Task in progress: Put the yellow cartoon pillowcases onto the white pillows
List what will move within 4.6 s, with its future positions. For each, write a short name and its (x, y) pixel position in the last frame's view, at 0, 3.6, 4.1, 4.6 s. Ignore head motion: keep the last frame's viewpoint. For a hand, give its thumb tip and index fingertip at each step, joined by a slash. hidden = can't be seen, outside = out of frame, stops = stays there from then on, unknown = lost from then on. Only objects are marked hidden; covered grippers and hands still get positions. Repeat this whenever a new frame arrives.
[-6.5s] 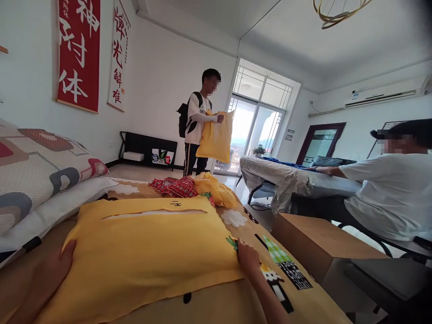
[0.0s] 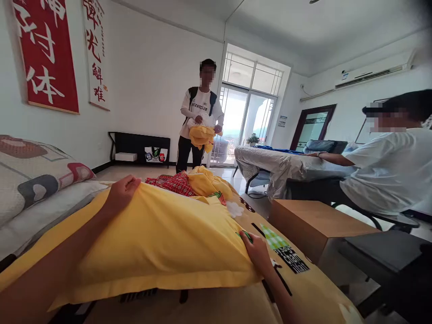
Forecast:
pillow in yellow cartoon pillowcase: (149, 238) (84, 275) (70, 287) (142, 287)
left hand: (143, 184)/(138, 192) (142, 241)/(155, 231) (82, 188)/(93, 185) (149, 231)/(144, 238)
right hand: (239, 233)/(238, 242) (200, 248)/(201, 237) (197, 246)/(200, 236) (265, 287)/(269, 286)

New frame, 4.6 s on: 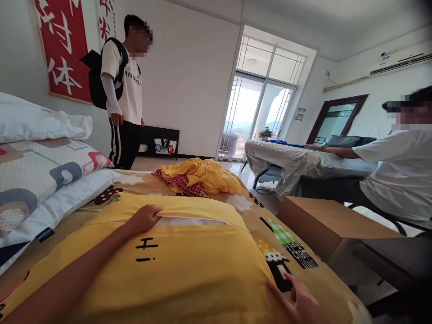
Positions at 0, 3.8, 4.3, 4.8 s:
pillow in yellow cartoon pillowcase: (155, 265) (164, 254) (179, 240) (171, 253)
right hand: (272, 279)/(276, 278) (232, 214)/(225, 214) (236, 212)/(230, 215) (231, 212)/(226, 212)

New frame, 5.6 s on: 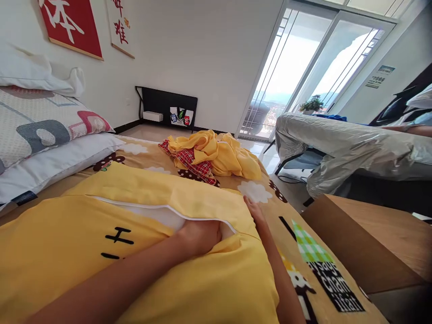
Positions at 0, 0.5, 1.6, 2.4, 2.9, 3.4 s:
pillow in yellow cartoon pillowcase: (142, 252) (127, 264) (130, 245) (132, 222) (122, 219) (118, 222)
left hand: (222, 227)/(223, 223) (175, 231)/(184, 214) (100, 209)/(96, 218) unknown

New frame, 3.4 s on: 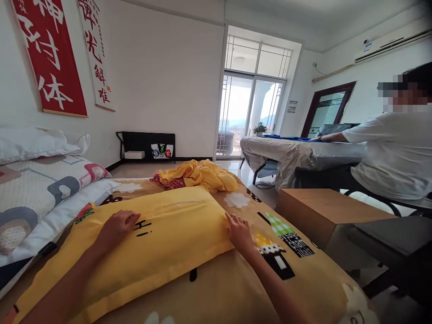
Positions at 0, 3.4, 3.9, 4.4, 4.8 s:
pillow in yellow cartoon pillowcase: (145, 238) (142, 248) (153, 251) (155, 235) (164, 252)
left hand: (140, 213)/(136, 220) (242, 249)/(256, 253) (176, 212)/(171, 226) (142, 192)/(137, 204) (146, 218)/(140, 228)
right hand: (230, 226)/(224, 213) (242, 270)/(244, 278) (243, 247)/(240, 238) (244, 227)/(245, 238) (266, 251)/(266, 252)

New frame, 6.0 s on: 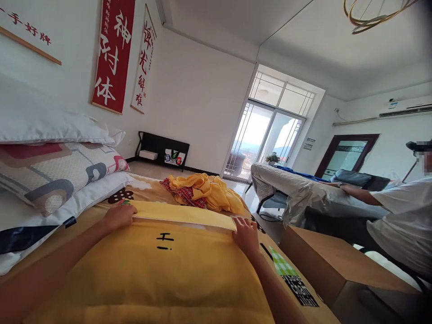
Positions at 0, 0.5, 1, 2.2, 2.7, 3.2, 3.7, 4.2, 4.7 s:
pillow in yellow cartoon pillowcase: (165, 261) (164, 268) (164, 268) (163, 268) (166, 258) (187, 237) (190, 247) stops
right hand: (236, 229)/(232, 218) (235, 249)/(232, 237) (238, 247)/(234, 236) (245, 253)/(243, 244) (245, 241)/(244, 244) unknown

